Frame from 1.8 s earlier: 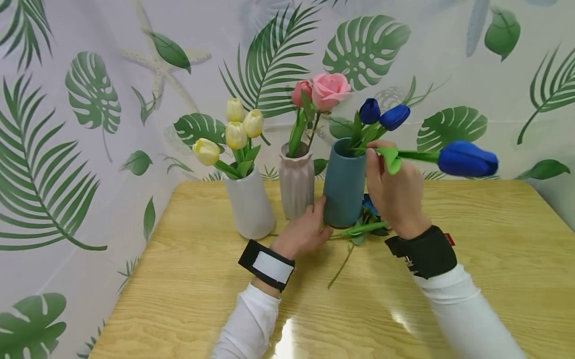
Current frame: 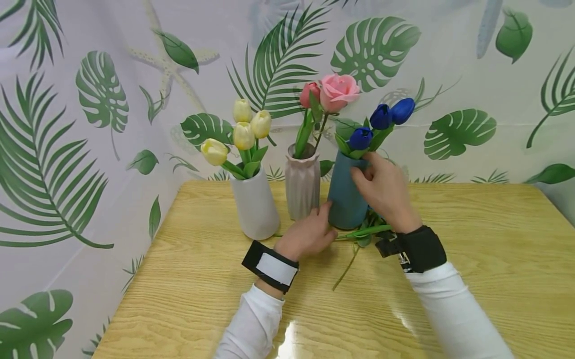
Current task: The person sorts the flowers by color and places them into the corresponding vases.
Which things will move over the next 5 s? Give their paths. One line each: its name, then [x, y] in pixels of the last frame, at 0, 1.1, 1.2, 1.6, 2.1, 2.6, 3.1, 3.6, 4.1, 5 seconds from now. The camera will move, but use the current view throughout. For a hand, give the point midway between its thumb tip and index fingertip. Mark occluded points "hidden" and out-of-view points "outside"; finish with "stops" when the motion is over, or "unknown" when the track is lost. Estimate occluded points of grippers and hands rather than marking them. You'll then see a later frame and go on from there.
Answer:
blue rose: [369, 221] [369, 221] [369, 221] [369, 221] [369, 221] [369, 221] [381, 216] [380, 208] [381, 207] [380, 218]
right hand: [360, 164] [334, 220] [331, 224] [330, 243] [322, 264] [342, 284] [336, 272] [348, 265] [351, 264] [368, 253]

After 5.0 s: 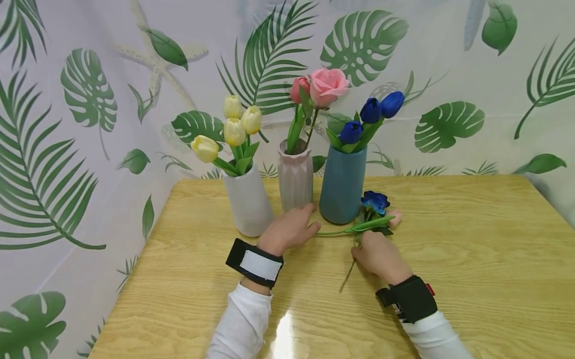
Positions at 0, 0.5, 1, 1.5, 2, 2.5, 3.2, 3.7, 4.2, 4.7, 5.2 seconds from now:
blue rose: [371, 211] [378, 210] [380, 211] [379, 219] [392, 201] [371, 207] [408, 203] [448, 260] [430, 139] [416, 112] [366, 95]
pale pink tulip: [366, 226] [368, 228] [366, 216] [367, 231] [377, 224] [366, 255] [345, 303] stops
left hand: [324, 212] [323, 212] [323, 212] [327, 215] [328, 214] [330, 213] [333, 205] [340, 187] stops
right hand: [362, 247] [371, 248] [379, 234] [371, 252] [380, 252] [404, 258] [391, 227] [394, 195] [375, 153] [356, 148] [357, 145]

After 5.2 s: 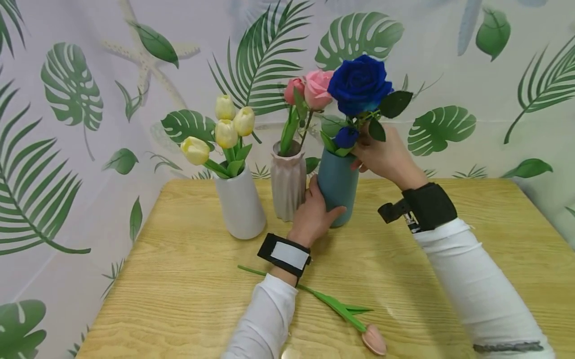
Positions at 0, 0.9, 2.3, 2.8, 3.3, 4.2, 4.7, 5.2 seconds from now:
blue rose: [361, 98] [363, 137] stops
pale pink tulip: [338, 306] [338, 306] [338, 306] [338, 306] [338, 306] [348, 287] [357, 285] [333, 297]
left hand: [334, 190] [333, 189] [326, 194] [316, 194] [309, 193] [305, 193] stops
right hand: [352, 147] [361, 153] [349, 194] [336, 236] [323, 266] [328, 252] [337, 254] [333, 264]

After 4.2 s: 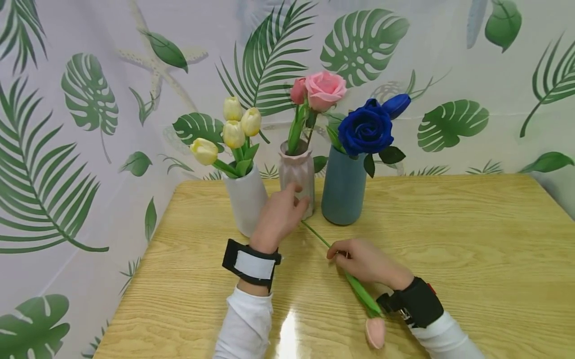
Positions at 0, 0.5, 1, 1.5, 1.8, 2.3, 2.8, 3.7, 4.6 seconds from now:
pale pink tulip: [357, 285] [366, 284] [342, 295] [372, 245] [392, 211] [383, 194] [420, 230] [358, 161] [290, 148]
left hand: [313, 192] [311, 191] [310, 191] [308, 192] [307, 192] [300, 190] [299, 182] stops
right hand: [336, 251] [346, 252] [341, 262] unknown

